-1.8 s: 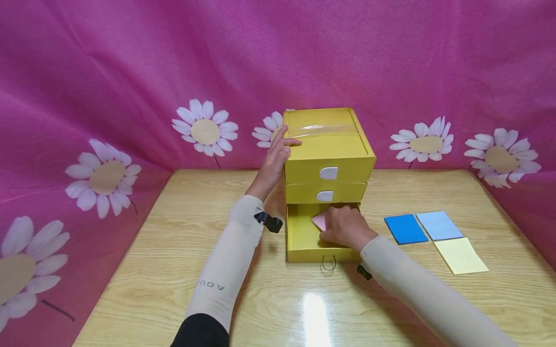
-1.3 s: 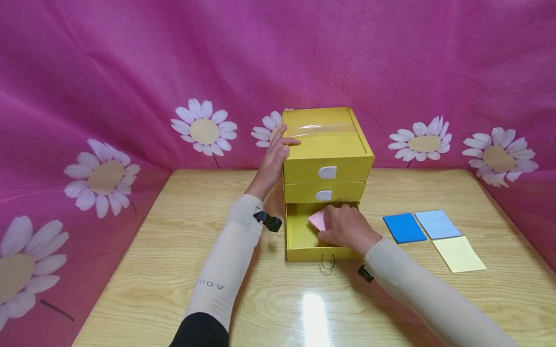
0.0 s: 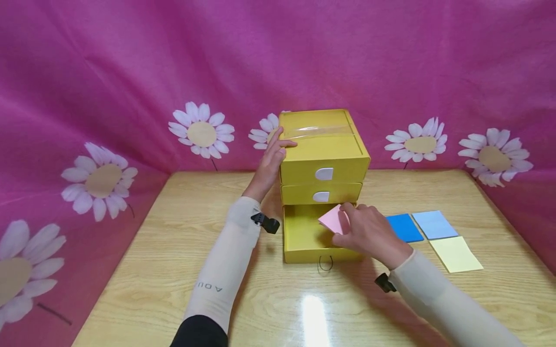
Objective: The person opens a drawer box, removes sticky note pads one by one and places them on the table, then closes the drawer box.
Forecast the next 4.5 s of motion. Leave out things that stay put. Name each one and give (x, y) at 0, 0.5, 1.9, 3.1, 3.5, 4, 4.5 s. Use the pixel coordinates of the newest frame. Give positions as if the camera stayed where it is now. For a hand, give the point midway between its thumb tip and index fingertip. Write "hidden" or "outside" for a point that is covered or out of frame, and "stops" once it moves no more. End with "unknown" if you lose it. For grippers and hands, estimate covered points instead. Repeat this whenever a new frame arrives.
pink sticky note pad: (334, 221) (350, 222) (394, 232) (413, 247) (414, 253) stops
right hand: (341, 226) (355, 227) (393, 233) (409, 248) (410, 258) (409, 263) (410, 264)

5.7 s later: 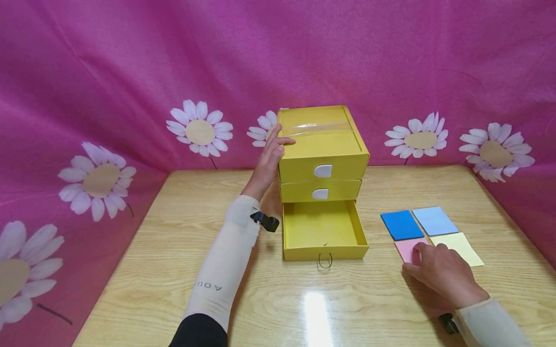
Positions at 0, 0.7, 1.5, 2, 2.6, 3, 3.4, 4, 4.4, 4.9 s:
right hand: (411, 261) (408, 256) (379, 253) (361, 258) (341, 264) (332, 266) (328, 267) (326, 269) (325, 266) (324, 262)

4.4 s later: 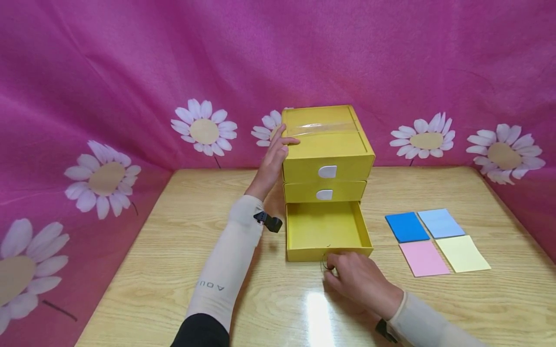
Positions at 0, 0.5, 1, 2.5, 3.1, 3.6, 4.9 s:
yellow drawer with black loop handle: (328, 233) (327, 232) (328, 228) (325, 212) (324, 209) (324, 209) hidden
right hand: (329, 268) (329, 264) (330, 259) (327, 233) (326, 226) (324, 222) unknown

